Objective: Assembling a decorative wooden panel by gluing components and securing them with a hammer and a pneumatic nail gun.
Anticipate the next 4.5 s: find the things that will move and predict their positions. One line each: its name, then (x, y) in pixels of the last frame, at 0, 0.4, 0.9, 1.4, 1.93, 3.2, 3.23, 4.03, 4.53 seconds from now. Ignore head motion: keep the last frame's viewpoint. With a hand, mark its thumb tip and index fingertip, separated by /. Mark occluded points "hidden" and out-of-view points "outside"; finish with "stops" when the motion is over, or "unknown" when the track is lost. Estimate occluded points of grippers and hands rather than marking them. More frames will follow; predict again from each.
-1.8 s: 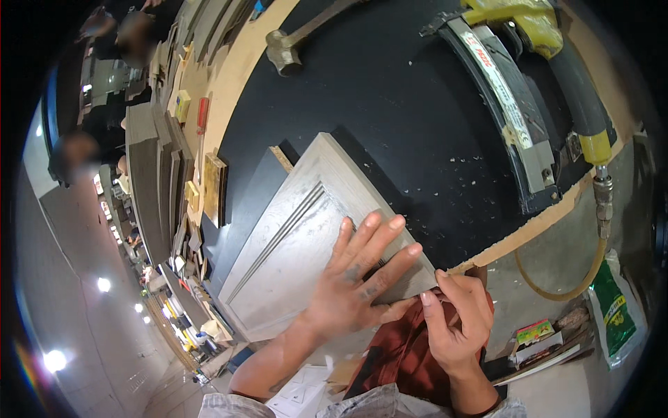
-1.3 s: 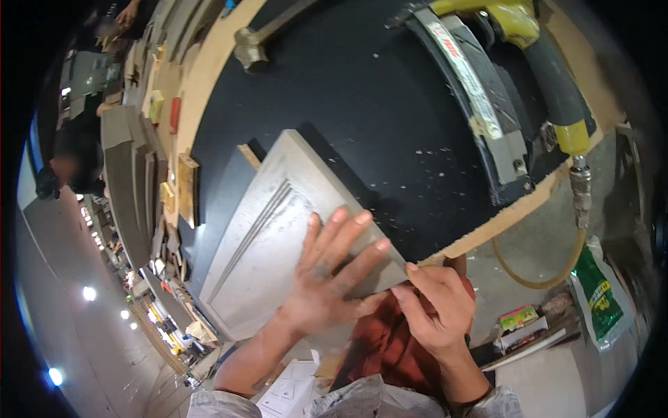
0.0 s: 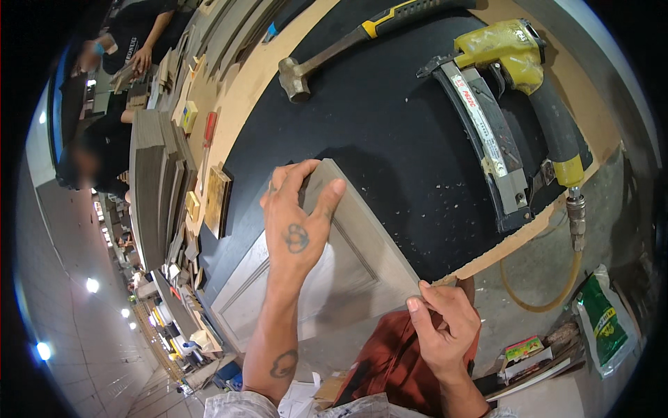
grey framed wooden panel: (311, 272) (308, 271) (313, 269) (316, 267) (313, 268) (311, 275) (312, 275) (304, 275) (261, 306)
yellow pneumatic nail gun: (508, 99) (508, 99) (508, 99) (508, 99) (508, 99) (498, 261) (498, 261) (500, 256) (513, 90)
left hand: (344, 182)/(314, 168) (333, 180)/(316, 166) (326, 178)/(311, 166) (331, 177)/(316, 164) (404, 271)/(402, 234) (398, 265)/(399, 235) (399, 265)/(399, 235) (402, 267)/(399, 234) (364, 281)/(332, 246)
right hand: (412, 304)/(424, 285) (413, 304)/(423, 286) (409, 306)/(421, 286) (414, 306)/(425, 286) (418, 304)/(427, 285) (492, 279)/(528, 236) (493, 279)/(528, 236) (501, 275)/(531, 233) (520, 125)/(539, 82)

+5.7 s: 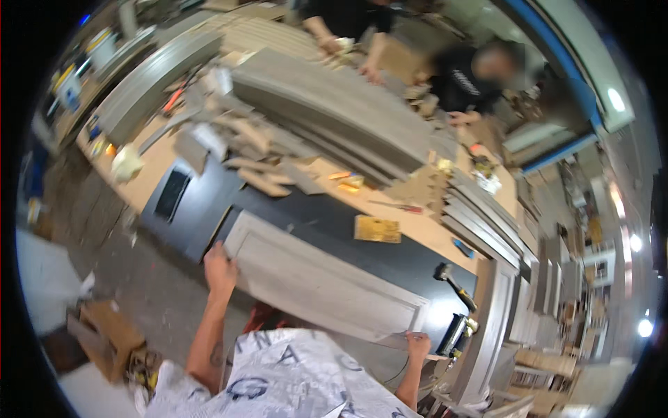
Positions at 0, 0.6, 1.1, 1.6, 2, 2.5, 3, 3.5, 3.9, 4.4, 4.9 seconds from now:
left hand: (231, 262)/(218, 242) (226, 254)/(218, 240) (235, 232)/(227, 221) (237, 233)/(228, 225) (235, 234)/(227, 228) (236, 233)/(227, 228) (237, 235)/(227, 229) (221, 258)/(211, 252) (218, 265)/(207, 262) (234, 247)/(225, 240) (233, 229)/(228, 212)
right hand: (407, 332)/(415, 336) (403, 326)/(415, 325) (406, 312)/(418, 313) (407, 311)/(415, 314) (406, 311)/(417, 313) (406, 310)/(418, 311) (404, 313)/(418, 315) (401, 333)/(412, 336) (400, 341)/(408, 345) (408, 328)/(419, 329) (407, 313)/(424, 309)

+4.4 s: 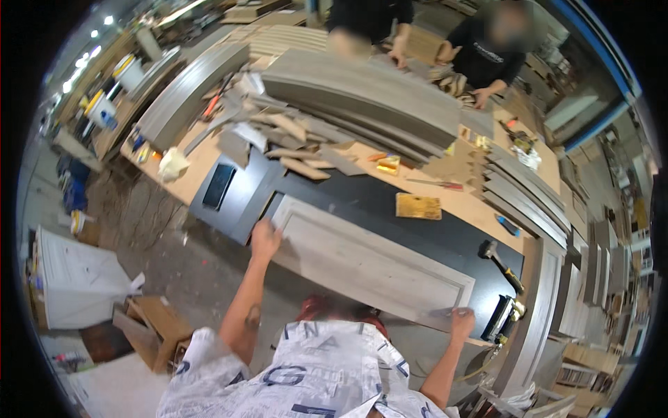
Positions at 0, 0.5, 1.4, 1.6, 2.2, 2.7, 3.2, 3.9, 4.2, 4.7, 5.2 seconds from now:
left hand: (278, 231)/(269, 226) (277, 216)/(271, 201) (271, 204)/(271, 193) (269, 214)/(264, 205) (271, 226)/(261, 214) (266, 235)/(256, 222) (274, 239)/(262, 238) (260, 250)/(251, 237) (259, 252)/(249, 241) (270, 228)/(261, 216) (283, 208)/(275, 199)
right hand: (453, 311)/(464, 311) (452, 295)/(469, 291) (452, 286)/(466, 273) (456, 289)/(466, 272) (457, 289)/(465, 274) (451, 293)/(469, 284) (456, 289)/(466, 290) (454, 310)/(469, 306) (450, 311)/(468, 307) (450, 310)/(467, 306) (456, 294)/(472, 287)

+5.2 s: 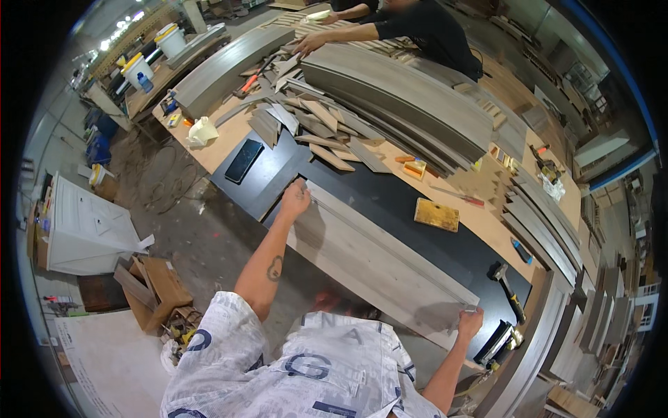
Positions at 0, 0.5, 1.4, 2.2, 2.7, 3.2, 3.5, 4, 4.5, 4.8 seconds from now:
grey framed wooden panel: (376, 261) (369, 266) (351, 257) (355, 258) (370, 273) (364, 266) (370, 263) (367, 263) (365, 260) (360, 264)
left hand: (308, 190)/(303, 180) (290, 208)/(276, 199) (281, 246)/(275, 247) (301, 258)/(293, 258) (342, 280)/(327, 277) (335, 268)/(323, 272) (340, 267)/(327, 272) (341, 264)/(327, 271) unknown
right hand: (460, 312)/(478, 308) (458, 302)/(476, 297) (310, 204)/(319, 189) (339, 217)/(350, 204) (376, 243)/(386, 225) (372, 238)/(382, 218) (373, 236)/(381, 214) (372, 233)/(382, 211) (366, 232)/(375, 209) (367, 235)/(376, 211)

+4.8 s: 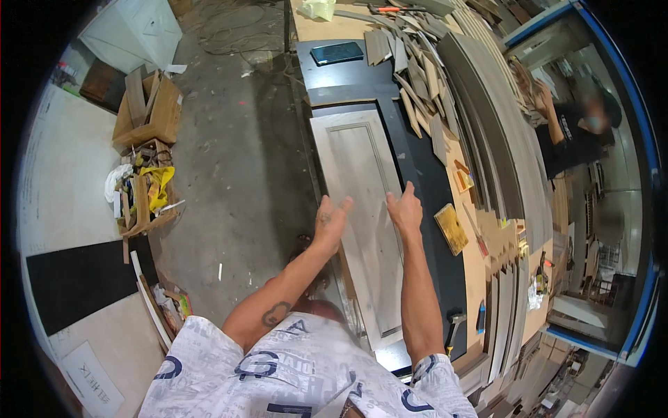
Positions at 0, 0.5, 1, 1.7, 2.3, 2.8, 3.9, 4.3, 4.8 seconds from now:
grey framed wooden panel: (365, 214) (369, 236) (376, 255) (383, 256) (377, 245) (367, 227) (367, 234) (372, 232) (375, 226)
left hand: (347, 198)/(326, 196) (346, 264)/(335, 272) (372, 324)/(372, 326) (364, 320)/(371, 323) (373, 316)/(375, 321) (346, 224)/(343, 218) (335, 119)/(335, 106) (335, 121)/(333, 109) (347, 128)/(346, 115)
right hand: (390, 196)/(411, 184) (420, 261)/(428, 256) (417, 314)/(425, 306) (415, 314)/(424, 305) (416, 313)/(424, 306) (388, 325)/(410, 325) (391, 326)/(390, 337) (390, 326)/(393, 338) (395, 328)/(401, 339)

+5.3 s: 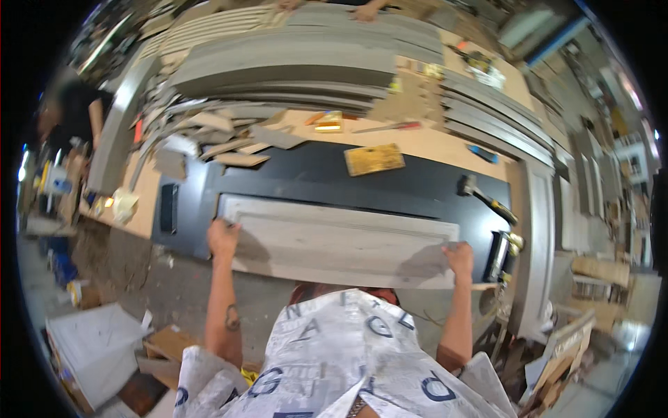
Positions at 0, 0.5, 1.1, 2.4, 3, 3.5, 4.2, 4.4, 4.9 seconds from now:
grey framed wooden panel: (339, 242) (357, 244) (370, 251) (371, 251) (373, 250) (374, 249) (378, 249) stops
hammer with black and yellow handle: (484, 199) (489, 203) (471, 232) (430, 288) (436, 285) (436, 284) (433, 290) (433, 289) (470, 273)
left hand: (239, 226)/(225, 225) (378, 234)/(378, 222) (424, 242)/(434, 223) (421, 231)/(434, 223) unknown
right hand: (442, 249)/(456, 248) (467, 205)/(478, 190) (460, 227)/(467, 224) (420, 268)/(423, 274) (422, 269)/(426, 274) (422, 267)/(426, 272) (422, 270)/(426, 276) (421, 270)/(425, 276) (465, 262)/(469, 265)

